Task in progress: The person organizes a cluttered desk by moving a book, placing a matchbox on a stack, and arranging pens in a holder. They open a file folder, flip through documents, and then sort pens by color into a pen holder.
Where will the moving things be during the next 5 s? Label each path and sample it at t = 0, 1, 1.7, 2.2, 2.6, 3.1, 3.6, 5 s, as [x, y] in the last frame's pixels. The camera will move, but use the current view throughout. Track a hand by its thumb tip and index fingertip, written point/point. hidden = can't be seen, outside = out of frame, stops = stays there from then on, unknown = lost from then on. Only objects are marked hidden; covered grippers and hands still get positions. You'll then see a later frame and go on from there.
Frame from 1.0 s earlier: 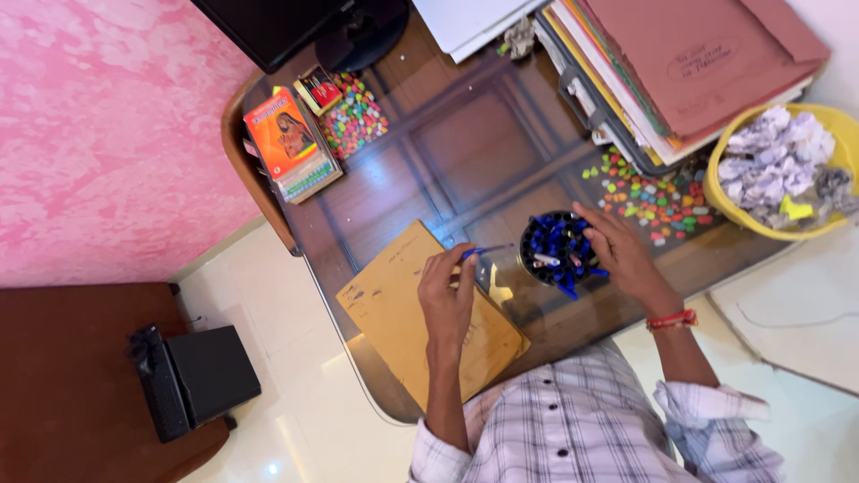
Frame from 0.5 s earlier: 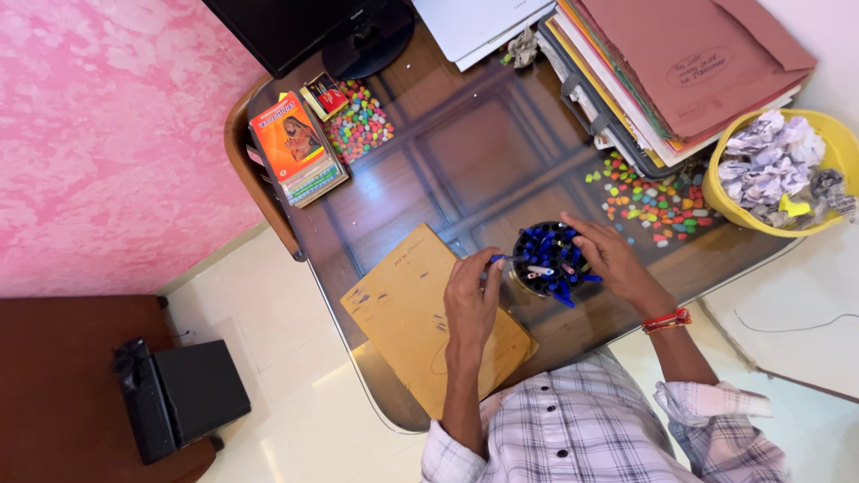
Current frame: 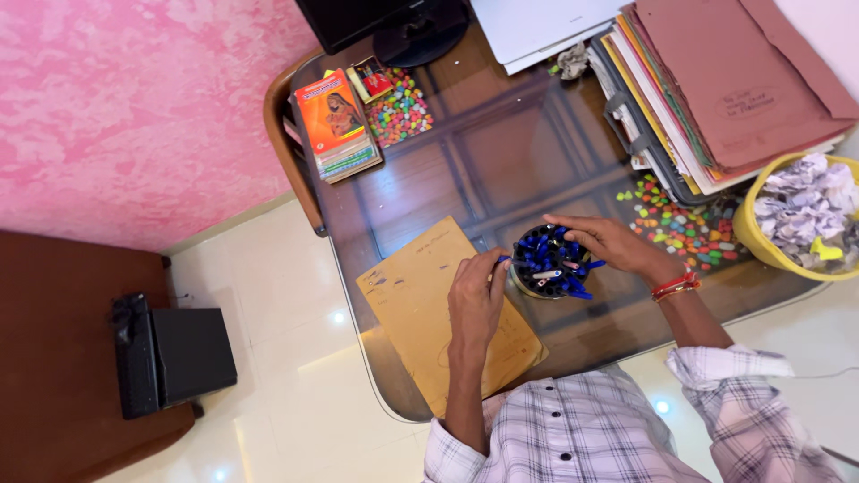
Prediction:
round black pen holder with pens: [548, 263] [547, 262] [549, 273] [547, 272] [550, 272] [551, 270] [551, 270] [555, 196]
blue ballpoint pen: hidden hidden hidden [503, 260] [509, 261] [587, 255] [568, 267] hidden
black pen: hidden hidden hidden [509, 267] [509, 269] [520, 254] [515, 259] hidden
left hand: [508, 263]/[505, 252] [524, 275]/[521, 259] [514, 269]/[515, 248] [491, 265]/[485, 250] [497, 269]/[493, 253] [512, 255]/[510, 234] [506, 253]/[505, 235] [532, 224]/[551, 201]
right hand: [567, 237]/[549, 217] [569, 221]/[573, 211] [570, 255]/[563, 232] [567, 254]/[561, 231] [565, 263]/[562, 233] [588, 260]/[592, 230] [568, 270]/[571, 251] [591, 282]/[589, 255]

